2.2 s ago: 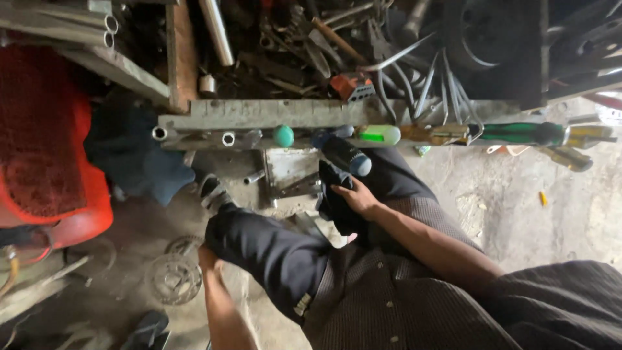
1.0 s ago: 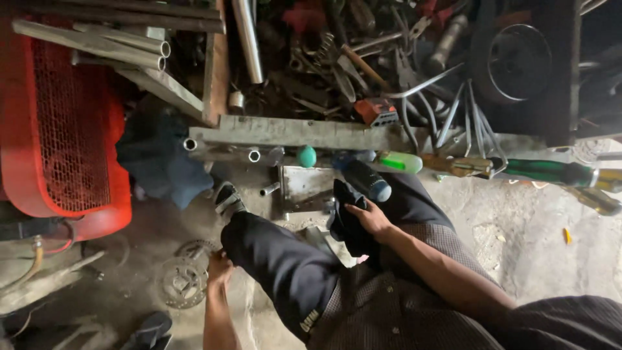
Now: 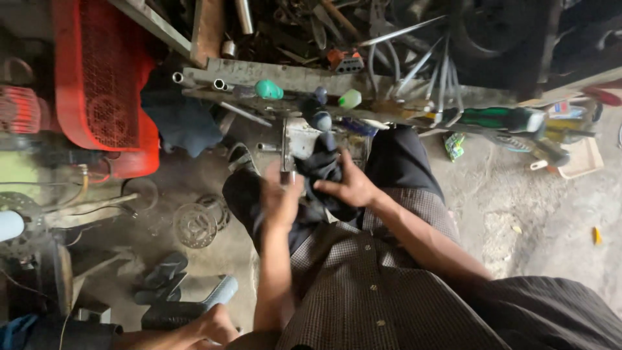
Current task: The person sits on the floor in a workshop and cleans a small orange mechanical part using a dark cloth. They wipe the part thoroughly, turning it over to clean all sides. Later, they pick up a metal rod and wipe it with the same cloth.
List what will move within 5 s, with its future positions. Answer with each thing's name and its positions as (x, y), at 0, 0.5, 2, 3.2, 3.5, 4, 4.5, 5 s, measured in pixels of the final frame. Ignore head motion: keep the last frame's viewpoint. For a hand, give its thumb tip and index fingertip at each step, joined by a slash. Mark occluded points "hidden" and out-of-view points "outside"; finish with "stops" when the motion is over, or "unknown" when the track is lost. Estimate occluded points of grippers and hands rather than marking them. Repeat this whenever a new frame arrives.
dark cloth: (325, 177) (331, 189) (345, 180) (354, 194) (357, 187) (351, 185) (348, 185) (356, 190)
long L-shaped hex key: (400, 31) (400, 31) (406, 19) (310, 164) (350, 43) (391, 6) outside outside
long L-shaped hex key: (416, 70) (416, 70) (416, 70) (416, 70) (416, 70) (416, 70) (418, 70) (422, 34)
short shiny metal cylinder: (287, 178) hidden (324, 196) (316, 190) (314, 188) (304, 189) (311, 187) (317, 194)
left hand: (290, 179)/(279, 168) (302, 181)/(301, 172) (389, 8)/(382, 17) (326, 195)/(327, 184) (376, 107)/(373, 91) (379, 15)/(376, 7) (387, 85)/(389, 80) (449, 3)/(431, 8)
right hand: (320, 183)/(331, 149) (332, 214)/(328, 165) (349, 178)/(344, 159) (368, 192)/(348, 171) (366, 184)/(352, 167) (357, 183)/(348, 163) (356, 182)/(345, 164) (362, 188)/(353, 166)

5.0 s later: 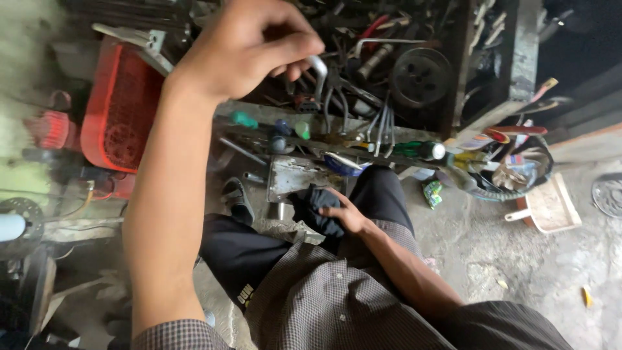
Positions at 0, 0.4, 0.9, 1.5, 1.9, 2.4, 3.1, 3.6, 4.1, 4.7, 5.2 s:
dark cloth: (319, 211) (327, 233) (260, 217) (278, 209) (290, 204) (289, 204) (283, 210) (290, 207) (298, 212) (309, 220) (304, 201)
long L-shaped hex key: (319, 74) (214, 203) (237, 208) (239, 182) (228, 182) (248, 185) hidden hidden hidden (260, 214) (270, 210)
short shiny metal cylinder: (283, 211) hidden hidden hidden hidden hidden (287, 174) (290, 175) (286, 193) hidden hidden
left hand: (315, 53)/(312, 56) (178, 174)/(184, 172) (230, 212)/(230, 204) (212, 180)/(224, 194) (220, 189)/(230, 197) (251, 202)/(264, 214) (359, 274)/(355, 263) (294, 269)/(286, 268) (287, 215)/(293, 230) (240, 227)/(236, 227) (257, 228)/(253, 223)
right hand: (322, 209)/(319, 190) (339, 257)/(342, 198) (253, 215)/(248, 204) (273, 213)/(276, 207) (288, 205)/(289, 192) (284, 208)/(287, 190) (290, 205)/(285, 182) (297, 203)/(291, 177) (299, 212)/(288, 188) (311, 202)/(303, 205) (299, 208)/(294, 205)

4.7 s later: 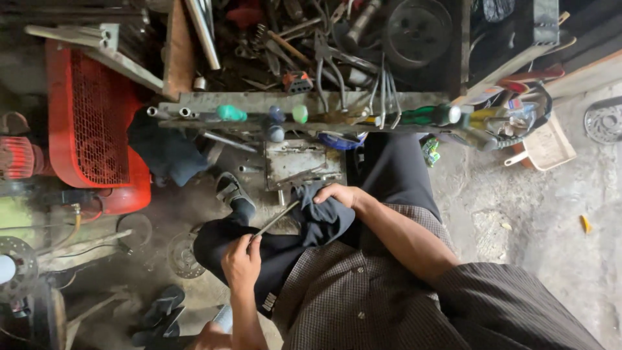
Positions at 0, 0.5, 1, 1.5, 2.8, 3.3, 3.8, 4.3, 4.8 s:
dark cloth: (321, 214) (315, 197) (294, 230) (301, 191) (278, 210) (276, 199) (286, 175) (272, 197) (281, 178)
long L-shaped hex key: (274, 220) (284, 214) (259, 199) (280, 215) (279, 217) (293, 226) (298, 217) (294, 233) (295, 217)
short shiny metal cylinder: hidden hidden hidden hidden hidden (275, 184) (280, 164) hidden hidden
left hand: (257, 237)/(252, 238) (275, 235)/(269, 231) (271, 198)/(274, 202) (269, 227)/(276, 229) (280, 231)/(294, 244) (291, 232)/(303, 245) (297, 237)/(301, 254) (294, 234)/(303, 248) (303, 235)/(306, 243)
right hand: (320, 196)/(312, 199) (311, 205)/(305, 203) (301, 233)/(299, 223) (302, 204)/(307, 193) (279, 188)/(271, 194) (273, 199)/(273, 197) (288, 168)/(282, 173) (279, 191)/(271, 197) (282, 172)/(277, 179)

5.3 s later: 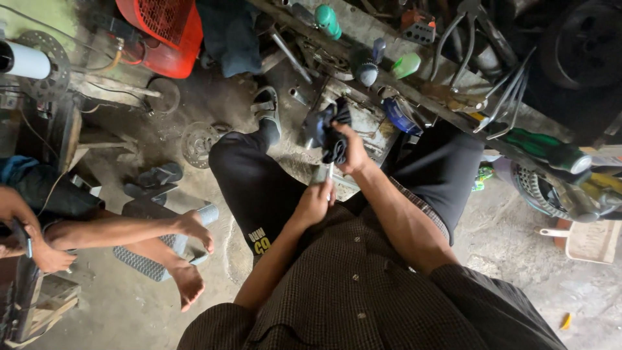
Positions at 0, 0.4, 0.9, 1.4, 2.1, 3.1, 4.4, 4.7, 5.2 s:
dark cloth: (328, 130) (318, 153) (309, 160) (312, 165) (320, 157) (316, 157) (312, 172) stops
long L-shaped hex key: (328, 173) (302, 149) (289, 147) (269, 145) (247, 144) (246, 140) (254, 128) (252, 132) (252, 134)
left hand: (328, 181)/(331, 196) (291, 161)/(292, 158) (277, 143)/(283, 157) (236, 133)/(246, 145) (247, 143)/(254, 142) (256, 141)/(260, 135) (281, 143)/(275, 132) (283, 145)/(278, 134) (279, 145)/(274, 139)
right hand: (332, 128)/(324, 128) (313, 156)/(314, 140) (306, 171)/(306, 154) (307, 176)/(306, 156) (314, 164)/(316, 140) (329, 136)/(315, 133) (308, 161)/(305, 163) stops

